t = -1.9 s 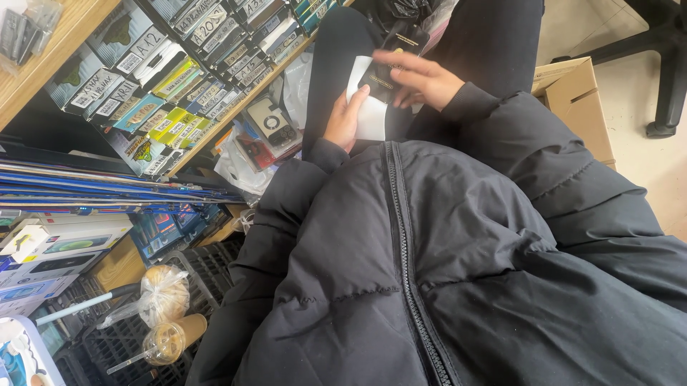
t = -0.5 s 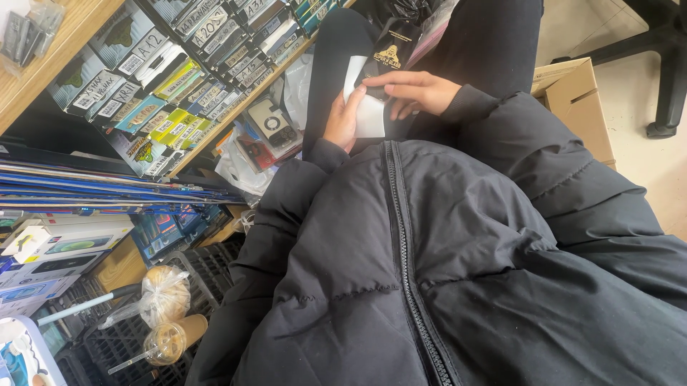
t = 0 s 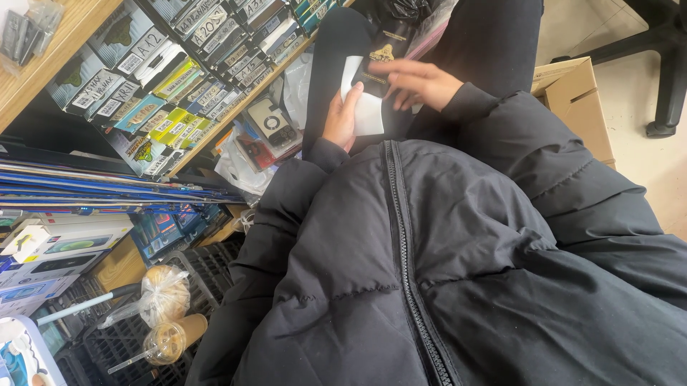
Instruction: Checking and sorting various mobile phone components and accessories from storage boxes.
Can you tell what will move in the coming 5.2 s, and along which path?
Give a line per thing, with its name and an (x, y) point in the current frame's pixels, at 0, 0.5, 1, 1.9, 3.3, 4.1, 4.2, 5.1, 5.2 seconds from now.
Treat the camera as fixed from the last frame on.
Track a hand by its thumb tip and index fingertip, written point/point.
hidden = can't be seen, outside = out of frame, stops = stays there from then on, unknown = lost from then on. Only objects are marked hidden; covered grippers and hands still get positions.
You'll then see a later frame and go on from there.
black screen protector with gold print: (383, 57) (381, 55) (392, 62) (395, 63) (412, 36) (408, 52) (414, 49) (411, 48) (407, 53)
white translucent sleeve: (363, 100) (362, 99) (367, 102) (369, 102) (386, 114) (387, 114) (391, 111) (389, 102) (388, 102)
left hand: (359, 84)/(365, 87) (357, 84)/(363, 81) (364, 87)/(371, 87) (367, 88)/(377, 82) (380, 92)/(390, 90) (378, 90)/(382, 101) (379, 90)/(359, 112) stops
right hand: (389, 77)/(370, 69) (390, 77)/(369, 76) (408, 50)/(406, 19) (393, 72)/(378, 53) (417, 34)/(406, 37) (407, 49)/(400, 56) (411, 45)/(402, 48) (407, 56)/(422, 15) (404, 58)/(414, 18)

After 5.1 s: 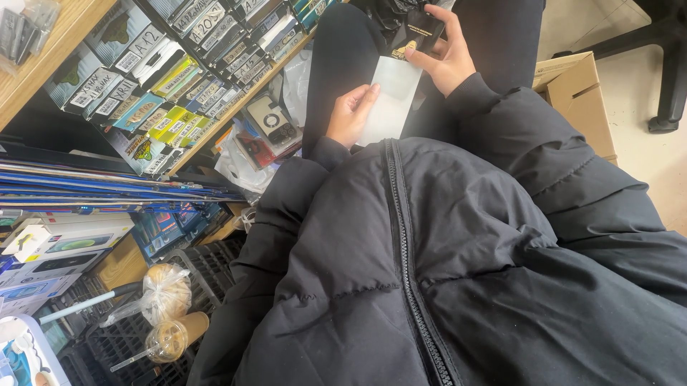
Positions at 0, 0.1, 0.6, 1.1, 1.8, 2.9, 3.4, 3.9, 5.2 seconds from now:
left hand: (377, 86)/(359, 110) (376, 86)/(360, 110) (372, 85)/(369, 109) (373, 83)/(373, 107) (387, 92)/(387, 102) (391, 93)/(390, 102) (387, 96)/(385, 104) (388, 96)/(386, 105) (394, 94)/(393, 104)
right hand: (406, 52)/(421, 11) (404, 55)/(413, 15) (398, 58)/(393, 59) (400, 53)/(398, 67) (541, 119)/(538, 117) (497, 179)/(508, 175) (499, 175)/(511, 174) (495, 172)/(510, 173) (488, 158)/(494, 166)

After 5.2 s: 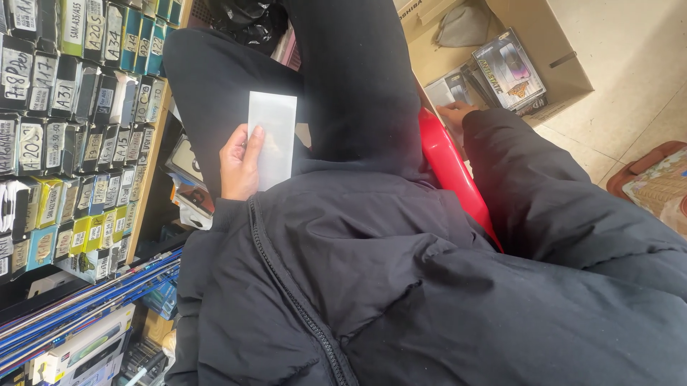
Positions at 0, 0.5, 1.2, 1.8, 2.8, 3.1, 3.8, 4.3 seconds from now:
white translucent sleeve: (272, 138) (270, 138) (233, 120) hidden hidden hidden hidden hidden
stack of white sleeves: (442, 94) (442, 91) (355, 62) (255, 148) (235, 134) (241, 127) (239, 129) (219, 152)
Super X Glass box: (457, 90) (457, 90) (457, 90) (457, 90) (457, 90) (457, 90) (456, 89) (465, 69)
left hand: (258, 126)/(266, 133) (255, 127)/(264, 134) (227, 133)/(234, 103) (262, 172)/(287, 143) (232, 113)/(251, 114) (237, 107)/(257, 108) (235, 108)/(257, 106) (190, 122)/(228, 114)
right hand: (433, 107)/(446, 109) (447, 101)/(446, 99) (399, 68)/(402, 42) (240, 153)/(202, 109) (446, 89)/(465, 93) (443, 94)/(460, 94) (451, 113)/(463, 105) (469, 80)/(480, 71)

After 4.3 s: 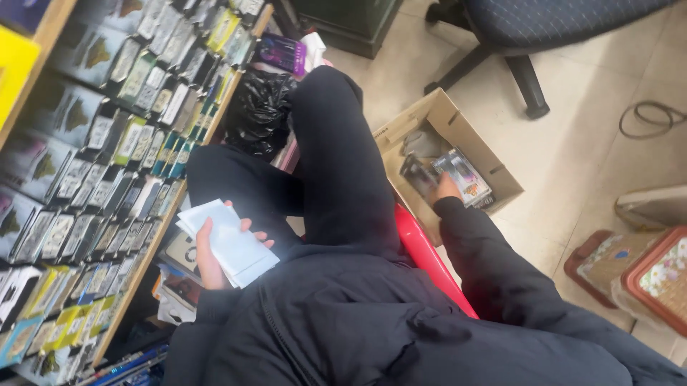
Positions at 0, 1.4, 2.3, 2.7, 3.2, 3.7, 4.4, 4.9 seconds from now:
stack of white sleeves: (229, 242) (136, 293) (139, 299) (122, 312) (144, 285) (154, 271) (166, 252) (136, 255)
Super X Glass box: (425, 177) (237, 169) (222, 208) (227, 214) (232, 211) (227, 208) (208, 220) (194, 228)
left hand: (210, 218)/(238, 212) (80, 297)/(91, 276) (110, 291)/(83, 289) (87, 310)/(61, 315) (150, 261)/(109, 281) (221, 242)/(175, 218) (185, 245)/(151, 251) (146, 257)/(115, 248)
right hand: (430, 185)/(438, 179) (237, 210)/(240, 189) (214, 218)/(219, 216) (212, 232)/(226, 228) (216, 233)/(235, 232) (223, 216)/(227, 212) (211, 206)/(223, 215) (212, 196)/(208, 201)

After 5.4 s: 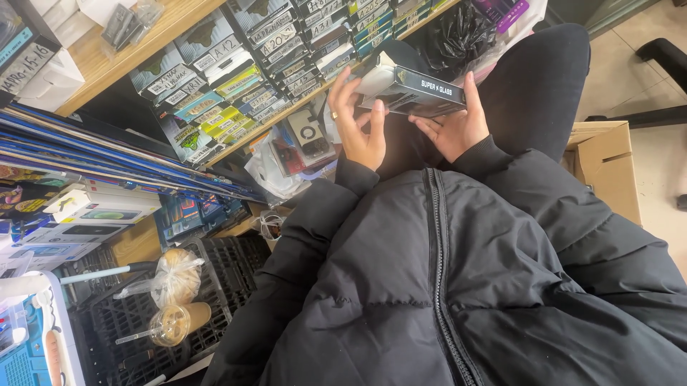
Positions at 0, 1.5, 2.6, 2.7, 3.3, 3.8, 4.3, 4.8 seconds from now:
Super X Glass box: (416, 90) (430, 89) (427, 93) stops
left hand: (378, 101)/(366, 80) (390, 101)/(392, 79) (372, 103)/(381, 90) (372, 103)/(382, 91) (375, 99)/(375, 89) (375, 105)/(377, 96) (385, 104)/(382, 91) (373, 105)/(378, 94)
right hand: (469, 72)/(419, 86) (479, 74)/(432, 83) (479, 74)/(432, 85) (479, 74)/(431, 85) (462, 78)/(426, 89) (466, 78)/(430, 94) (459, 85)/(437, 96) (461, 85)/(434, 96)

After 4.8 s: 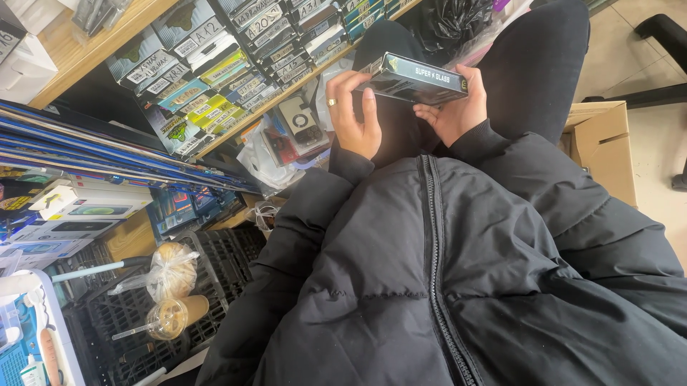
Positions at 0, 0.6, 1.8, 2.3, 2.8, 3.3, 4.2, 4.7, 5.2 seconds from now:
Super X Glass box: (416, 79) (416, 85) (416, 83) (415, 84) (416, 85) (388, 88) (601, 161) (551, 191) (556, 181)
left hand: (365, 91)/(370, 79) (360, 88)/(369, 87) (370, 84)/(366, 70) (372, 85)/(372, 70) (372, 87)/(373, 72) (333, 86)/(333, 80) (377, 91)/(382, 83) stops
right hand: (457, 67)/(428, 80) (453, 71)/(439, 82) (455, 69)/(433, 82) (454, 69)/(432, 82) (455, 68)/(430, 83) (408, 97)/(419, 71) (620, 168)/(627, 165) (556, 187)/(578, 185) (570, 179)/(579, 182)

